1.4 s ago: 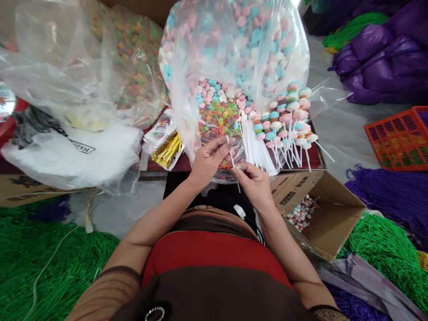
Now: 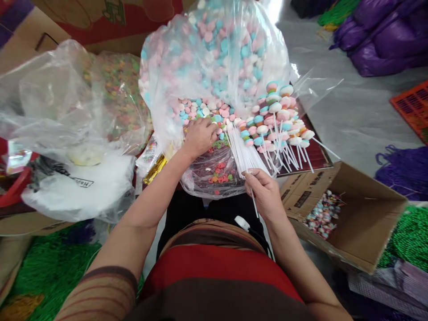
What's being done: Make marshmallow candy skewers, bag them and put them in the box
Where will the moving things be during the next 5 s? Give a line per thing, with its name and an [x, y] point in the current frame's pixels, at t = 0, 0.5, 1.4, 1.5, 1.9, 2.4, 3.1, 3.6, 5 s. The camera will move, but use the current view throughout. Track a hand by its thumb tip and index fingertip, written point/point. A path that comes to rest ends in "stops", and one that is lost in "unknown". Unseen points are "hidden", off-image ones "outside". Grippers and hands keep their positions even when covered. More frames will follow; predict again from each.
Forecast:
white skewer stick: [252, 191] [252, 192] [248, 192] [249, 192] [256, 164] [254, 162] [250, 161] [232, 183] [239, 181]
blue marshmallow: hidden hidden hidden hidden [221, 125] [237, 157] [223, 161] [222, 161] [238, 178]
white marshmallow: hidden hidden hidden hidden [216, 123] [224, 159] [221, 162] [219, 159] [237, 174]
left hand: [214, 130]/[217, 132] [199, 139]/[200, 140] [210, 119]/[215, 118] [213, 120]/[218, 120] [217, 125]/[218, 126] [230, 160]/[227, 157] [225, 161]/[224, 159] [222, 163]/[222, 155] [203, 157]/[207, 155]
right hand: [243, 172]/[245, 176] [244, 174]/[245, 177] [240, 175]/[242, 178] [241, 174]/[242, 178] [247, 166]/[247, 164] [234, 158]/[235, 157] [241, 167]/[234, 156] [228, 189]/[222, 181] [235, 182]/[232, 188]

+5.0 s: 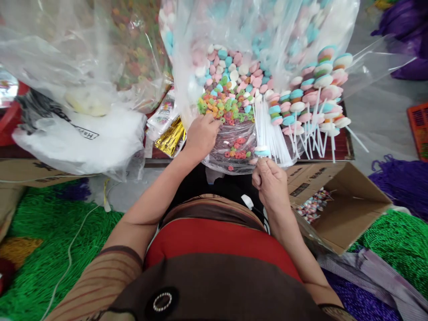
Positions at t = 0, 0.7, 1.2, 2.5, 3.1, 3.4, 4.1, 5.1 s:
white skewer stick: [262, 157] [265, 158] [245, 157] [245, 159] [242, 159] [261, 157] [271, 155] [268, 156]
blue marshmallow: [262, 153] [265, 155] [246, 157] [246, 160] [243, 160] [261, 158] [271, 156] [267, 158]
white marshmallow: [262, 149] [264, 150] [245, 153] [245, 155] [242, 156] [260, 154] [271, 152] [268, 153]
purple gummy ring: hidden hidden [230, 128] [231, 130] [234, 134] [260, 147] [271, 145] [268, 147]
left hand: [223, 127]/[225, 126] [224, 122]/[223, 124] [238, 123]/[233, 128] [235, 125]/[231, 128] [240, 131]/[239, 135] [247, 140]/[249, 141] [233, 140]/[237, 141] [242, 98]/[243, 103]
right hand: [259, 157]/[251, 164] [263, 159]/[253, 166] [243, 161]/[237, 170] [245, 163]/[237, 172] [241, 163]/[235, 172] [258, 157]/[248, 164] [267, 156]/[257, 162] [266, 159]/[254, 164]

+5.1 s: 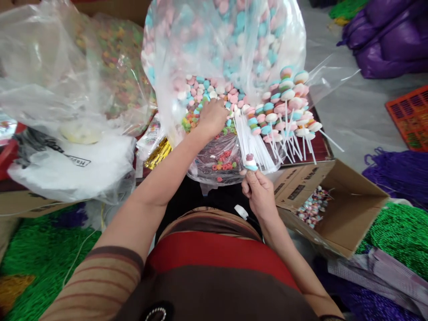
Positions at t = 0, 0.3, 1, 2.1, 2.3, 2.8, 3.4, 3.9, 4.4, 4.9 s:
white skewer stick: [251, 166] [252, 166] [252, 162] [245, 138] [237, 138] [233, 143] [232, 143] [229, 144] [230, 171] [232, 172]
blue marshmallow: [251, 168] [252, 167] [251, 163] [245, 139] [238, 139] [233, 144] [232, 144] [229, 144] [232, 174] [233, 174]
white marshmallow: [251, 163] [252, 163] [251, 159] [245, 133] [237, 134] [233, 139] [230, 139] [229, 138] [230, 170] [232, 170]
purple gummy ring: [249, 158] [251, 158] [250, 152] [245, 127] [236, 126] [232, 132] [229, 133] [228, 133] [227, 165] [229, 166]
blue marshmallow: hidden hidden hidden [229, 146] [226, 148] [226, 153] [226, 153] [220, 148] [214, 142] [218, 148]
pink marshmallow: hidden hidden hidden [220, 139] [224, 142] [223, 148] [222, 150] [219, 151] [211, 139] [216, 145]
left hand: [224, 114]/[226, 118] [220, 117]/[223, 118] [222, 122]/[226, 124] [220, 142]/[221, 141] [222, 146]/[224, 143] [221, 148]/[231, 144] [225, 148]/[226, 147] [223, 149]/[224, 144] [216, 140]/[215, 137] [218, 150]/[221, 142]
right hand: [249, 169]/[240, 174] [250, 168]/[240, 173] [248, 164]/[241, 170] [226, 144]/[230, 148] [226, 144]/[233, 149] [222, 151]/[228, 151] [223, 152]/[229, 151] [227, 148]/[228, 152] [232, 181]/[225, 183] [234, 181]/[228, 185]

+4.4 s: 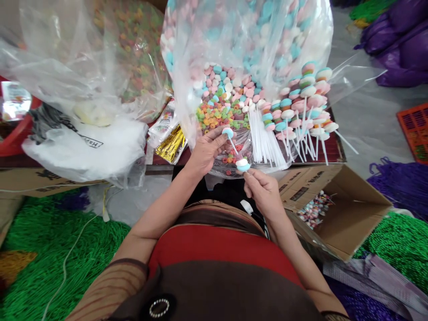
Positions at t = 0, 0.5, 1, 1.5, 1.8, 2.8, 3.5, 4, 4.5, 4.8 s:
white skewer stick: [241, 163] [244, 165] [245, 158] [266, 151] [268, 152] [258, 155] [260, 153] [241, 151] [240, 156] [247, 154]
blue marshmallow: [243, 167] [245, 167] [246, 161] [265, 156] [267, 158] [258, 162] [260, 159] [243, 159] [241, 162] [247, 160]
white marshmallow: [242, 162] [244, 163] [245, 156] [266, 152] [267, 153] [259, 157] [259, 154] [242, 155] [241, 159] [247, 157]
purple gummy ring: [239, 158] [241, 158] [244, 153] [267, 147] [267, 149] [259, 152] [259, 150] [240, 149] [239, 153] [247, 152]
blue marshmallow: [228, 133] [231, 140] [243, 151] [267, 142] [268, 144] [259, 147] [259, 145] [238, 145] [237, 149] [247, 149]
pink marshmallow: [226, 130] [230, 137] [242, 148] [267, 138] [268, 140] [259, 143] [260, 140] [238, 140] [237, 145] [246, 145]
green gummy ring: hidden hidden hidden hidden hidden hidden hidden [231, 119] [234, 133] [246, 140]
left hand: [232, 131]/[229, 129] [231, 142]/[234, 135] [234, 154]/[248, 143] [226, 103]/[231, 107] [226, 103]/[225, 104] [229, 113]/[231, 113] [227, 110]/[229, 111] [236, 119]/[227, 121] [239, 132]/[229, 133] [241, 138]/[242, 139]
right hand: [244, 173]/[235, 175] [246, 174]/[238, 177] [244, 163]/[240, 175] [264, 157]/[253, 162] [265, 159]/[254, 165] [257, 161]/[248, 168] [258, 160]/[248, 166] [242, 163]/[233, 167] [241, 166]/[234, 172] [246, 160]/[238, 165]

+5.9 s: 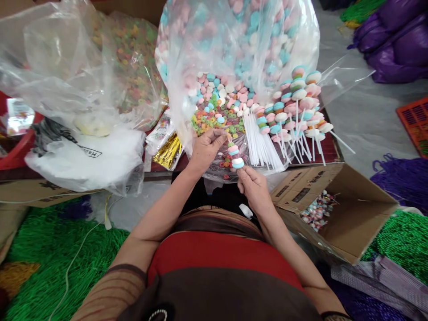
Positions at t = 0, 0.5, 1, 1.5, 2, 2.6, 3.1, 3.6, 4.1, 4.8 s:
white skewer stick: [236, 159] [238, 166] [234, 171] [263, 151] [263, 154] [260, 142] [249, 134] [252, 135] [245, 136] [231, 160]
blue marshmallow: [238, 165] [240, 173] [234, 176] [262, 160] [262, 165] [259, 152] [250, 146] [251, 147] [245, 147] [236, 169]
white marshmallow: [237, 161] [239, 168] [233, 172] [263, 156] [262, 160] [260, 148] [250, 142] [251, 142] [245, 142] [234, 166]
purple gummy ring: [236, 157] [244, 155] [253, 153] [263, 151] [263, 155] [260, 143] [249, 136] [251, 137] [245, 137] [232, 161]
blue marshmallow: [234, 152] [237, 162] [249, 155] [262, 148] [263, 152] [260, 138] [249, 131] [253, 132] [245, 132] [230, 158]
pink marshmallow: [233, 149] [237, 159] [233, 164] [263, 143] [263, 147] [260, 134] [249, 127] [253, 128] [245, 128] [228, 154]
green gummy ring: [231, 144] [241, 142] [251, 140] [263, 138] [263, 141] [260, 129] [249, 121] [252, 123] [244, 124] [226, 151]
orange gummy ring: [229, 136] [235, 154] [249, 144] [263, 134] [264, 139] [260, 126] [249, 118] [252, 119] [244, 120] [225, 148]
pink marshmallow: hidden hidden hidden hidden hidden [229, 122] [238, 145] [239, 147] [225, 141] [220, 136]
blue marshmallow: hidden hidden hidden hidden hidden [229, 117] [236, 140] [235, 145] [227, 144] [219, 139]
left hand: [231, 133]/[224, 136] [236, 148]/[236, 155] unknown
right hand: [237, 166]/[230, 172] [237, 172]/[235, 173] [236, 173]/[233, 186] [254, 162]/[258, 165] [250, 164]/[255, 169] [249, 151]/[246, 154] [238, 145]/[238, 148] [238, 147]/[241, 151] [239, 149]/[239, 153] [235, 174]/[231, 179]

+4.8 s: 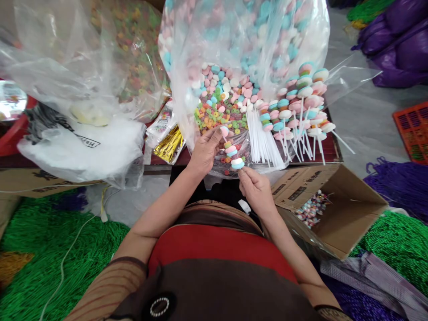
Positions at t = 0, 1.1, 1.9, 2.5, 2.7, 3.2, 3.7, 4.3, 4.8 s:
white skewer stick: [233, 156] [231, 156] [234, 141] [310, 85] [316, 84] stops
white skewer stick: hidden hidden hidden hidden hidden hidden [248, 128] [234, 155] [247, 151]
blue marshmallow: [237, 165] [230, 162] [240, 147] hidden hidden hidden hidden hidden hidden
white marshmallow: [236, 161] [230, 158] [237, 144] hidden hidden hidden hidden hidden hidden
blue marshmallow: [232, 153] [229, 153] [231, 139] hidden hidden hidden hidden hidden hidden
pink marshmallow: [231, 150] [229, 149] [229, 136] hidden hidden hidden hidden hidden hidden
green gummy ring: hidden hidden hidden hidden hidden hidden hidden [232, 128] [244, 157]
left hand: [223, 123]/[227, 131] [227, 136]/[228, 133] [215, 116]/[222, 122] [215, 130]/[214, 127] [206, 127]/[206, 125] [210, 136]/[212, 133] [219, 133]/[221, 128] [237, 131]/[233, 129] [228, 117]/[232, 118]
right hand: [237, 169]/[232, 175] [231, 164]/[227, 172] [247, 155]/[237, 152] [319, 95]/[317, 90] [315, 93]/[310, 89] [254, 133]/[255, 134] [247, 137]/[248, 141] [231, 154]/[231, 162] [245, 149]/[237, 151]

